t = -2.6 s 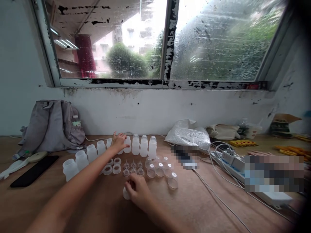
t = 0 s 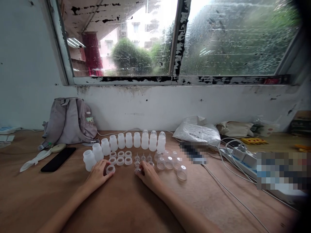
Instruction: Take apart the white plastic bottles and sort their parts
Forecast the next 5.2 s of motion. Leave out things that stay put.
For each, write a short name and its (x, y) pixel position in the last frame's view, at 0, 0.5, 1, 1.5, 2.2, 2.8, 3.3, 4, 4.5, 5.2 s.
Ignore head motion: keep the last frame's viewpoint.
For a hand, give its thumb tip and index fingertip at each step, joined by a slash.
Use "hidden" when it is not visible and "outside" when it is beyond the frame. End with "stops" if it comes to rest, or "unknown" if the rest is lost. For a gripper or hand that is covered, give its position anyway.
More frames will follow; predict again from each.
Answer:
white baby bottle with nipple: (145, 140) (145, 140) (145, 141) (140, 157) (147, 172) (144, 188) (148, 194) (144, 173) (145, 181) (137, 175)
clear plastic bottle cap: (145, 133) (145, 133) (145, 133) (147, 143) (152, 163) (154, 167) (168, 152) (163, 161) hidden hidden
left hand: (113, 171)/(111, 165) (128, 160)/(129, 156) (149, 135)/(146, 131) (142, 160)/(143, 146) (151, 177)/(148, 169) (151, 181)/(155, 183) (148, 187)/(158, 181) (148, 172)/(148, 166) (151, 183)/(149, 177) (137, 168)/(147, 171)
right hand: (139, 172)/(140, 170) (138, 170)/(140, 172) (144, 165)/(144, 168) (155, 157)/(153, 155) (151, 160)/(152, 165) (153, 160)/(159, 168) (171, 145)/(169, 147) (160, 161)/(159, 154) (140, 159)/(141, 156) (151, 152)/(149, 157)

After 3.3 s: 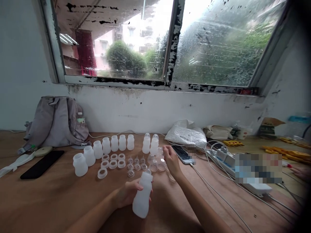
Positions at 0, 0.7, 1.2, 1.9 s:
white baby bottle with nipple: (142, 197) (138, 176) (139, 183) (131, 178)
clear plastic bottle cap: (161, 154) (157, 163) hidden hidden
left hand: (142, 190)/(152, 183) (142, 174)/(142, 168) (145, 186)/(143, 180) (131, 171)/(142, 174)
right hand: (165, 147)/(163, 149) (154, 163)/(153, 157) (135, 162)/(135, 158) (146, 154)/(144, 159)

